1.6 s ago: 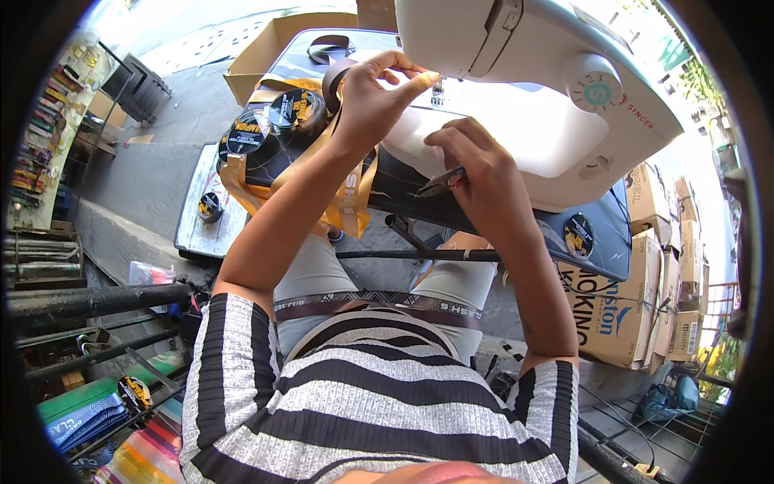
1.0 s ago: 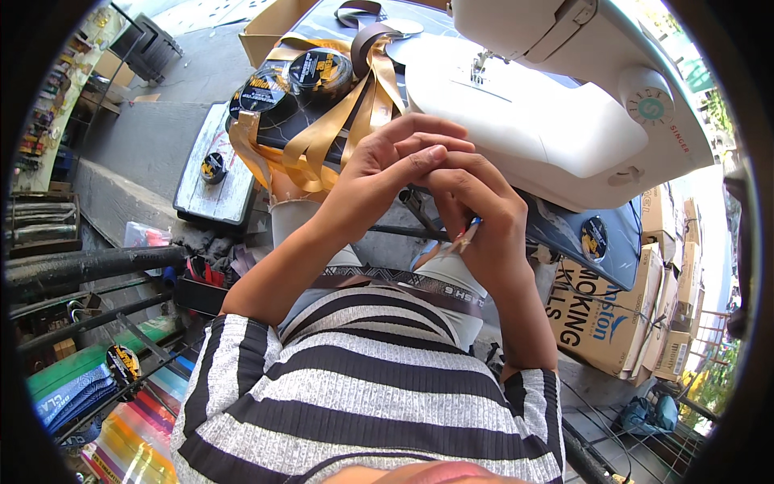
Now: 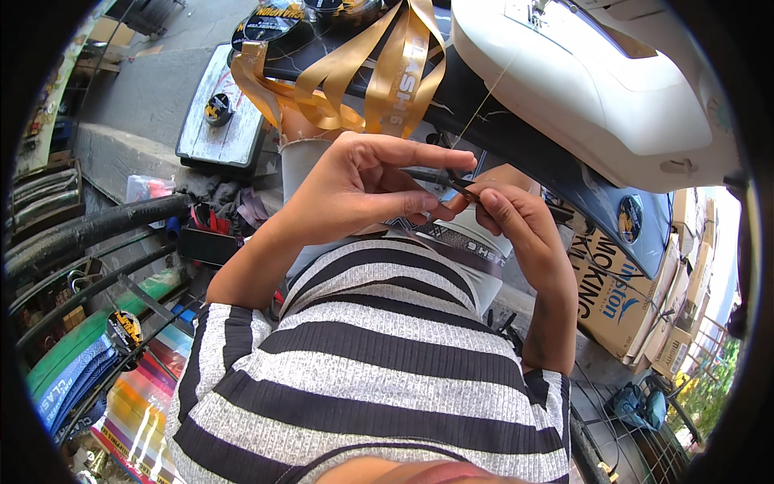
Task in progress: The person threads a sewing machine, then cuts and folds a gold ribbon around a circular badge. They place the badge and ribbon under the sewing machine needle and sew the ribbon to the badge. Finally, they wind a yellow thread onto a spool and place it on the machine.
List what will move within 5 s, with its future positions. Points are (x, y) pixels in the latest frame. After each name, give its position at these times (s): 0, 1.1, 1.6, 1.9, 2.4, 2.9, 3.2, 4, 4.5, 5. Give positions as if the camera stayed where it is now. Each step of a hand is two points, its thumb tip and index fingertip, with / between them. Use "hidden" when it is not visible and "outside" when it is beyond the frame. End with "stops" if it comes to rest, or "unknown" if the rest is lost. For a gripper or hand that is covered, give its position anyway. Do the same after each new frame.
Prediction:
red and blue thread snips: (452, 183) hidden hidden hidden hidden hidden hidden (567, 157) stops
thin yellow sewing thread: (483, 104) (490, 111) (536, 95) (553, 102) (540, 91) (539, 96) (538, 96) (501, 106) (501, 111) (502, 119)
left hand: (432, 204)/(462, 156) (430, 229)/(458, 191) (411, 212)/(437, 190) (504, 187)/(520, 130) (470, 173)/(466, 158) (476, 179)/(480, 124) (482, 171)/(478, 155) (455, 185)/(452, 171) (455, 198)/(453, 186) (454, 220)/(447, 209)
right hand: (487, 197)/(462, 212) (512, 180)/(489, 153) (494, 188)/(472, 157) (505, 183)/(503, 151) (495, 173)/(486, 145) (492, 161)/(491, 139) (490, 170)/(488, 148) unknown

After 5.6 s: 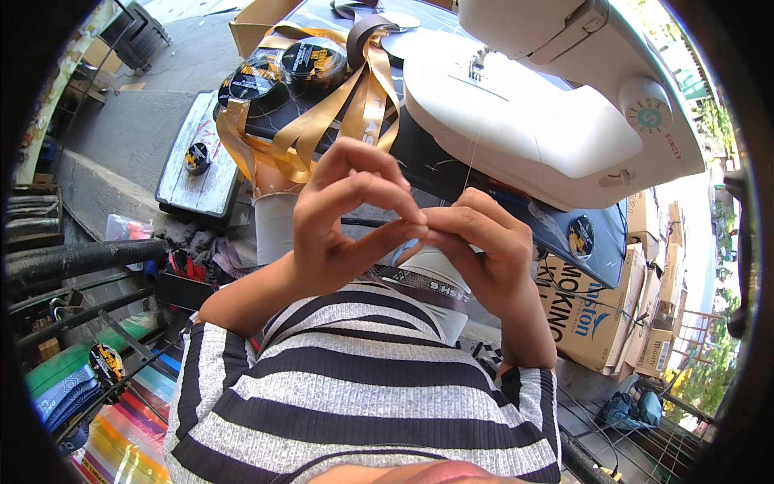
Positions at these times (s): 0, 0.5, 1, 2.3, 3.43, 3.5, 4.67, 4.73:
thin yellow sewing thread: (472, 160) (549, 165) (529, 169) (492, 140) (489, 76) (492, 76) (487, 72) (487, 71)
left hand: (425, 237)/(422, 211) (475, 91)/(487, 77) (463, 91)/(467, 84) (426, 4)/outside (475, 64)/(471, 64) (474, 61)/(470, 61) (477, 66)/(480, 60) (476, 65)/(481, 59)
right hand: (419, 245)/(416, 218) (529, 220)/(539, 200) (513, 224)/(522, 203) (497, 175)/(495, 161) (493, 94)/(498, 86) (497, 94)/(501, 86) (492, 88)/(501, 83) (492, 88)/(501, 84)

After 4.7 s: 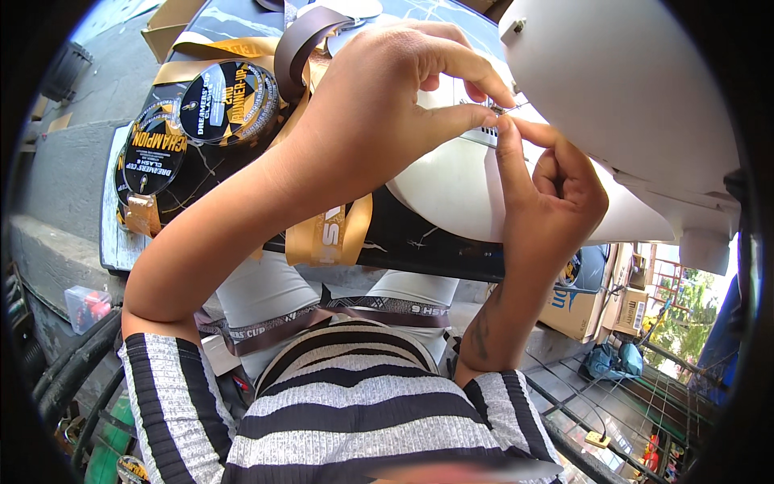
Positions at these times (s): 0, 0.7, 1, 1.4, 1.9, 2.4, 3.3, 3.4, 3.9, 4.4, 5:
thin yellow sewing thread: (503, 111) (500, 113) (500, 112) (499, 112) (498, 109) (475, 137) (452, 89) (448, 72) hidden hidden hidden
left hand: (495, 112)/(503, 100) (487, 106)/(485, 99) (491, 103)/(487, 96) (491, 107)/(483, 96) (485, 104)/(475, 86) (452, 138)/(463, 123) (434, 85)/(424, 70) (436, 61)/(420, 41) (488, 12)/outside (488, 13)/(473, 0) outside
right hand: (502, 129)/(515, 124) (500, 129)/(513, 132) (499, 129)/(512, 119) (500, 129)/(512, 118) (498, 140)/(520, 110) (501, 169)/(500, 130) (498, 174)/(494, 140) (498, 174)/(494, 140) (503, 200)/(506, 179) (502, 199)/(509, 178) (544, 277)/(551, 268)

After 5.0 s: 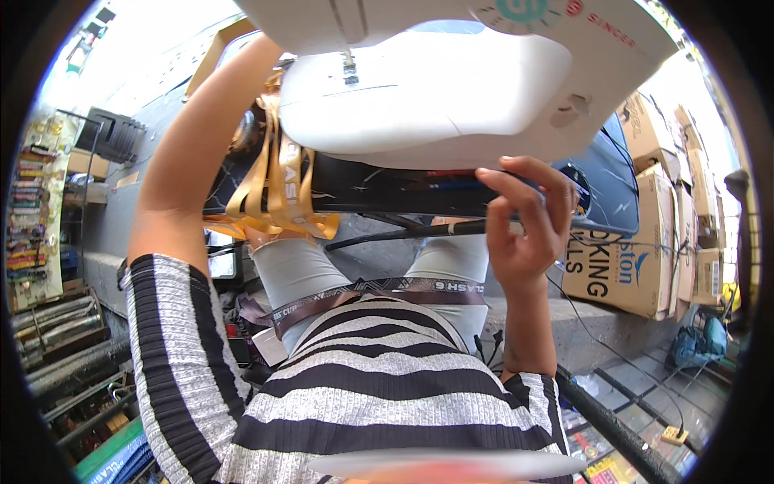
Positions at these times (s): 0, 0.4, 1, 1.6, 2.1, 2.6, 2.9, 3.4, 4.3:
red and blue thread snips: (445, 180) (445, 180) (445, 180) (445, 180) (445, 180) (459, 181) (445, 185) (438, 205) (291, 217)
runner-up medal with brown ribbon: (228, 131) (228, 131) (228, 131) (228, 131) (240, 133) (252, 136) (242, 140) (229, 130) (224, 135)
left hand: (350, 10)/(343, 6) (318, 17)/(312, 13) (326, 24)/(321, 19) (279, 53)/(263, 47) (288, 43)/(278, 45) (242, 91)/(253, 93) (260, 131)/(251, 131) (290, 157)/(284, 142) (245, 155)/(243, 158)
right hand: (501, 193)/(488, 174) (560, 230)/(554, 217) (499, 239)/(481, 228) (360, 281)/(347, 283) (483, 201)/(471, 177) (477, 198)/(486, 185) (471, 215)/(485, 212) (463, 235)/(479, 233) (292, 205)/(269, 220)

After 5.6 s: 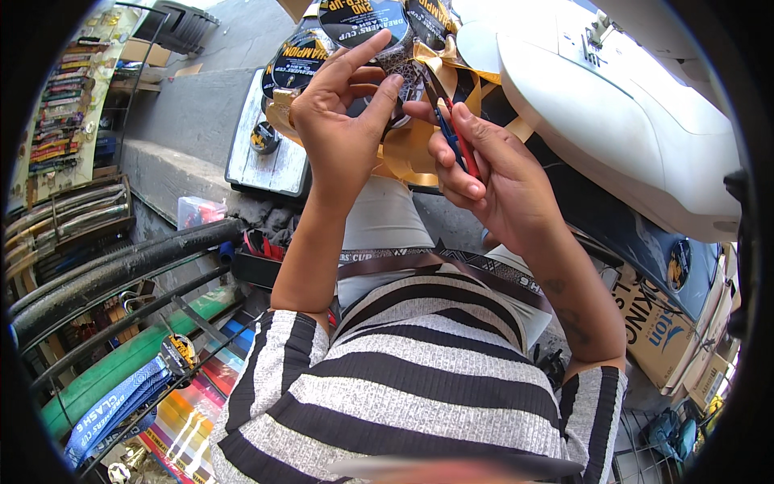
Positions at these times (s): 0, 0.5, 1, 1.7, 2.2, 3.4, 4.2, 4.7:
red and blue thread snips: (451, 123) (440, 108) (433, 105) (452, 157) (412, 125) hidden hidden hidden
runner-up medal with brown ribbon: (363, 18) (364, 19) (365, 19) (341, 32) (344, 37) (667, 388) (698, 276) (691, 266)
champion medal with gold ribbon: (429, 19) (429, 19) (429, 19) (429, 19) (429, 19) (429, 19) (429, 19) (380, 20)
left hand: (398, 81)/(383, 37) (393, 81)/(381, 36) (391, 84)/(383, 39) (364, 113)/(354, 64) (359, 116)/(345, 67) (412, 118)/(433, 97) (404, 53)/(379, 43) (401, 73)/(379, 34)
right hand: (469, 102)/(410, 109) (452, 84)/(417, 105) (446, 84)/(419, 107) (471, 134)/(414, 138) (424, 104)/(384, 122) (691, 406)/(689, 388) (710, 266)/(714, 254) (727, 311)/(731, 303)

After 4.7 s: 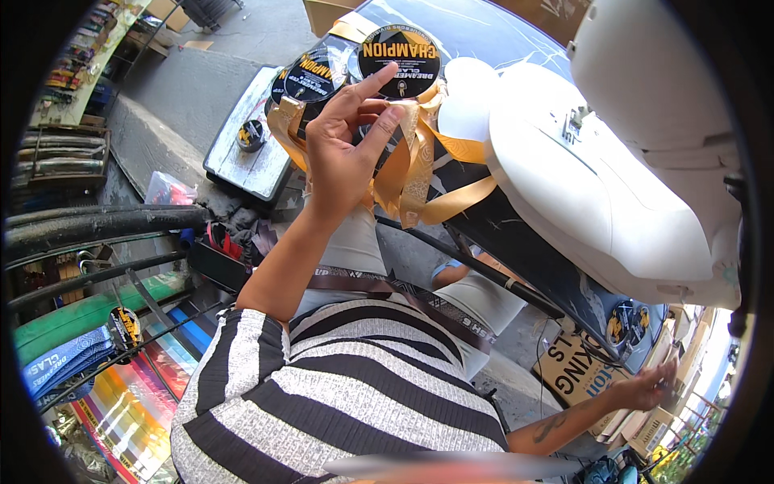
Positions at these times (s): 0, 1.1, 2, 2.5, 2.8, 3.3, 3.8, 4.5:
red and blue thread snips: hidden (405, 208) (384, 200) (382, 199) (446, 185) (489, 108) (484, 125) (498, 307)
champion medal with gold ribbon: (399, 62) (365, 105) (339, 108) (339, 107) (375, 153) (394, 150) (420, 163) (400, 323)
left hand: (400, 113)/(393, 73) (358, 180)/(344, 114) (355, 175)/(322, 111) (352, 176)/(321, 112) (342, 221)/(343, 154) (288, 263)/(320, 183) (255, 235)/(226, 176) (371, 287)/(373, 219)
right hand: (669, 365)/(674, 358) (422, 192)/(376, 210) (396, 186)/(358, 201) (398, 187)/(362, 203) (412, 221)/(422, 173) (417, 134)/(434, 112) (426, 139)/(436, 116) (476, 344)/(459, 283)

